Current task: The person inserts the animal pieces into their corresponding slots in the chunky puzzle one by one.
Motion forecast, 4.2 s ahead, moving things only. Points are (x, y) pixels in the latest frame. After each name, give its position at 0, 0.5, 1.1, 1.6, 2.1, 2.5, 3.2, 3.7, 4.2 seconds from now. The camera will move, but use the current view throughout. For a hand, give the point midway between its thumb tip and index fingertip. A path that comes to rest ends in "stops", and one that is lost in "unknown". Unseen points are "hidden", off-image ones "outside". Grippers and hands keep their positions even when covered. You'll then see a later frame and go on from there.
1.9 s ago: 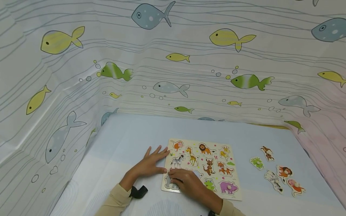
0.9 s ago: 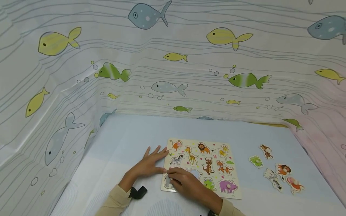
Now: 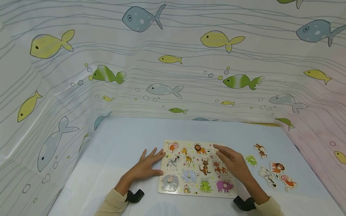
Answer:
brown kangaroo puzzle piece: (261, 151) (261, 151) (261, 151) (260, 150) (260, 150) (260, 150) (258, 150) (253, 148) (254, 147)
right hand: (213, 150) (246, 142) (261, 143) (259, 145) (257, 147) (257, 149) (256, 146) (251, 146) (251, 145)

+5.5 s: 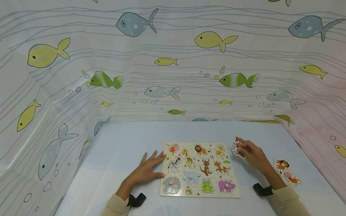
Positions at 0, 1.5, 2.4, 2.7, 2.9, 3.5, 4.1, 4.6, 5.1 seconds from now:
brown kangaroo puzzle piece: (239, 149) (217, 158) (207, 166) stops
right hand: (236, 149) (213, 159) (203, 164) (202, 164) (201, 161) (200, 164) (199, 166) (199, 166) (200, 168)

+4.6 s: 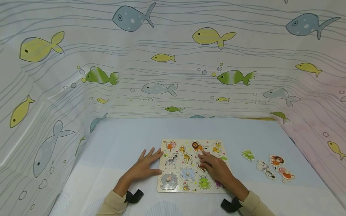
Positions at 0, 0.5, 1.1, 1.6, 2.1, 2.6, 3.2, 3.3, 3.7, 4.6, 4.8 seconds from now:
green frog puzzle piece: (248, 155) (248, 155) (248, 155) (248, 155) (248, 155) (248, 155) (248, 155) (248, 155) (248, 155) (244, 155) (240, 158)
right hand: (196, 163) (197, 165) (215, 151) (246, 149) (250, 150) (248, 152) (245, 153) (245, 153) (246, 154) (241, 154) (236, 156)

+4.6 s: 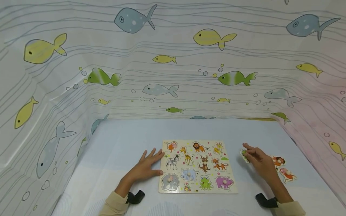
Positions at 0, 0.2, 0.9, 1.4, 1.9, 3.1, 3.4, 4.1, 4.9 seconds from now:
green frog puzzle piece: (245, 155) (241, 159) (228, 165) (219, 172) (214, 174) (206, 182) stops
right hand: (242, 155) (237, 156) (226, 167) (217, 174) (210, 176) (200, 181) (199, 181) (197, 184) (198, 184)

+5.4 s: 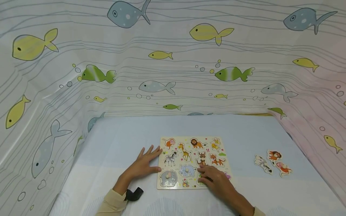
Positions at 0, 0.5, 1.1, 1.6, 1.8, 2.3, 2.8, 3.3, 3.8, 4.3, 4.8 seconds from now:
striped zebra puzzle piece: hidden hidden hidden (261, 164) (261, 164) (261, 164) (261, 164) (261, 163) (261, 163) (258, 162) (246, 158)
right hand: (196, 181) (196, 180) (211, 165) (258, 155) (269, 158) (269, 160) (265, 163) (263, 165) (263, 164) (259, 160) (245, 154)

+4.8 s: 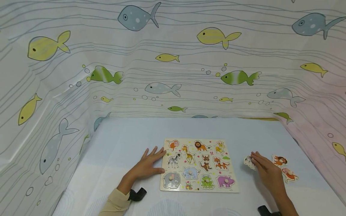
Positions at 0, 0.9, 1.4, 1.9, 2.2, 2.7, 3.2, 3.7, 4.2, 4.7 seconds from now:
striped zebra puzzle piece: (251, 163) (222, 157) (206, 157) (191, 157) (181, 157) (175, 158) (174, 160) stops
right hand: (250, 159) (221, 153) (205, 154) (189, 153) (179, 154) (173, 155) (170, 156) (169, 157) stops

